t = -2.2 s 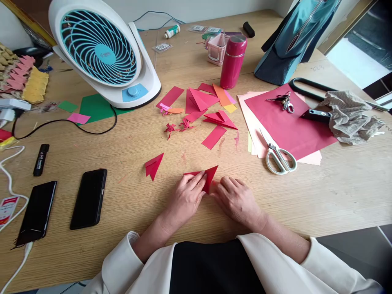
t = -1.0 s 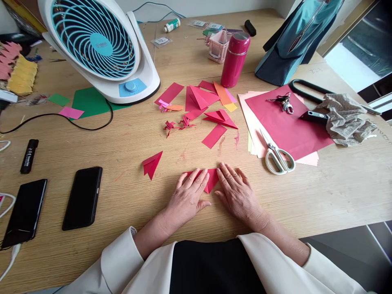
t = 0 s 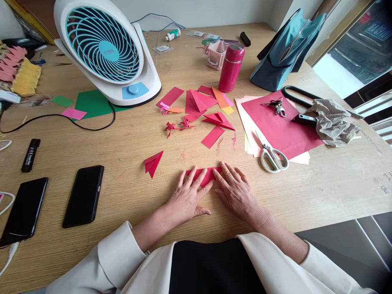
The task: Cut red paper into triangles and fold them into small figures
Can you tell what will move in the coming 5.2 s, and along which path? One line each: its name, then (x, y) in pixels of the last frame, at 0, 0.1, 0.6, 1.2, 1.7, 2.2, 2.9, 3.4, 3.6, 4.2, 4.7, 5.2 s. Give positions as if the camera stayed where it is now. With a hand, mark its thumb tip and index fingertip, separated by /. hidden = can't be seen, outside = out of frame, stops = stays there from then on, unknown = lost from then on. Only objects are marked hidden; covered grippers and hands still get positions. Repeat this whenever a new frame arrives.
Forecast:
left hand: (212, 214)/(213, 180) (212, 215)/(214, 182) (214, 199)/(211, 180) (202, 185)/(209, 176) (198, 179)/(205, 172) (200, 179)/(207, 172) (200, 180)/(206, 173) (200, 179)/(206, 174) (200, 179)/(206, 174) (201, 180)/(208, 171) stops
right hand: (217, 189)/(213, 170) (217, 190)/(211, 172) (221, 172)/(220, 166) (219, 168)/(224, 170) (217, 169)/(221, 171) (213, 173)/(217, 174) (213, 176)/(209, 177) (213, 179)/(207, 179) (214, 182)/(206, 180) (218, 184)/(207, 179) (219, 185)/(209, 181) (219, 187)/(208, 180)

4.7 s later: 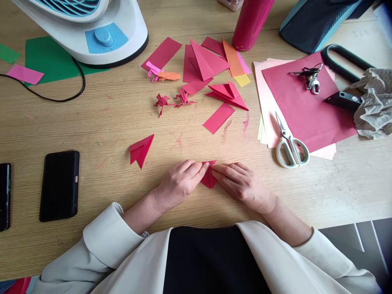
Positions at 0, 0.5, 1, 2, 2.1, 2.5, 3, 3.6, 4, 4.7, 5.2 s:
left hand: (200, 174)/(210, 164) (199, 175)/(210, 164) (200, 175)/(210, 164) (199, 179)/(212, 167) (199, 179)/(212, 168) (200, 180)/(212, 168) (199, 181)/(213, 169) (197, 181)/(213, 170) (211, 189)/(214, 169) (217, 211)/(218, 177) (200, 178)/(200, 164)
right hand: (222, 182)/(210, 176) (222, 185)/(209, 175) (221, 184)/(209, 175) (221, 184)/(206, 176) (221, 185)/(206, 176) (221, 185)/(207, 175) (224, 185)/(209, 177) (232, 191)/(217, 183) (230, 191)/(217, 184) (222, 178)/(209, 172) (213, 179)/(204, 175)

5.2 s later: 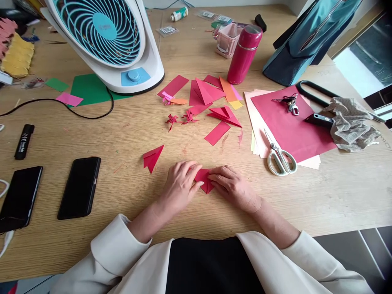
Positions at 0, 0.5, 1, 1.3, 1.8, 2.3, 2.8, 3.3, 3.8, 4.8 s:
left hand: (202, 182)/(202, 169) (203, 179)/(197, 170) (203, 172)/(200, 171) (204, 173)/(200, 171) (202, 173)/(202, 172) (202, 173)/(204, 175) (204, 172)/(205, 172) (203, 172)/(205, 172) (201, 170)/(210, 170) (200, 179)/(203, 176)

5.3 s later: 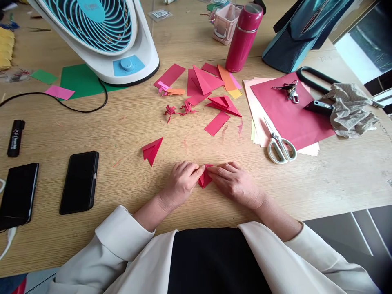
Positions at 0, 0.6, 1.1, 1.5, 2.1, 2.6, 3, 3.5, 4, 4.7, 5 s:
left hand: (199, 174)/(206, 168) (203, 178)/(210, 169) (200, 182)/(212, 178) (197, 184)/(211, 178) (200, 189)/(210, 178) (199, 187)/(210, 177) (201, 184)/(208, 172) (202, 183)/(207, 170) (202, 183)/(209, 170) (195, 190)/(203, 176) (192, 192)/(200, 180)
right hand: (215, 180)/(207, 175) (216, 183)/(210, 180) (217, 183)/(210, 180) (218, 184)/(210, 180) (221, 190)/(211, 185) (219, 192)/(208, 186) stops

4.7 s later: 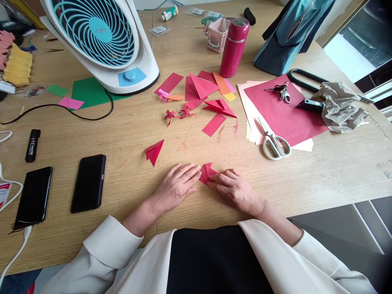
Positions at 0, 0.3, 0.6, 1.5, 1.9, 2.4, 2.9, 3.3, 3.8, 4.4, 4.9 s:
folded red paper triangle: (208, 173) (207, 173) (208, 175) (201, 152) (205, 153) (206, 157) (209, 149) (209, 145) (206, 147) (205, 145) (204, 139)
left hand: (195, 188)/(202, 174) (193, 190)/(200, 177) (205, 166)/(206, 167) (202, 140)/(198, 147) (204, 141)/(201, 149) (210, 148)/(208, 151) (202, 137)/(203, 146) (202, 141)/(198, 149) (204, 141)/(200, 147) stops
right hand: (216, 189)/(207, 184) (216, 190)/(207, 185) (216, 190)/(207, 186) (197, 155)/(203, 158) (200, 154)/(208, 160) (200, 158)/(206, 162) (205, 149)/(209, 156) (205, 149)/(209, 154) (207, 149)/(211, 154) (211, 144)/(217, 153) (217, 140)/(220, 149)

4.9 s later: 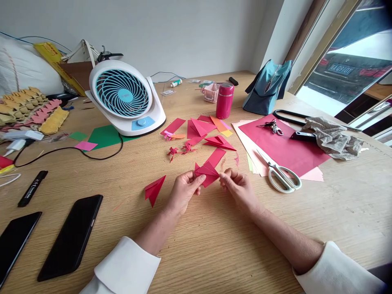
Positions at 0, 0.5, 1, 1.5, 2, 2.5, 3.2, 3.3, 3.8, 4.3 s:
left hand: (209, 177)/(206, 180) (209, 177)/(206, 178) (213, 180)/(209, 183) (213, 181)/(211, 187) (213, 183)/(215, 187) (212, 179)/(211, 186) (217, 184)/(214, 186) (218, 184)/(213, 185) (216, 183)/(213, 185) (218, 185)/(217, 182)
right hand: (221, 173)/(225, 183) (220, 183)/(213, 178) (219, 185)/(214, 183) (219, 183)/(218, 182) (218, 181)/(223, 180) (218, 181)/(222, 172) (217, 182)/(223, 187) (216, 183)/(224, 188) (218, 180)/(221, 185) (218, 180)/(223, 186)

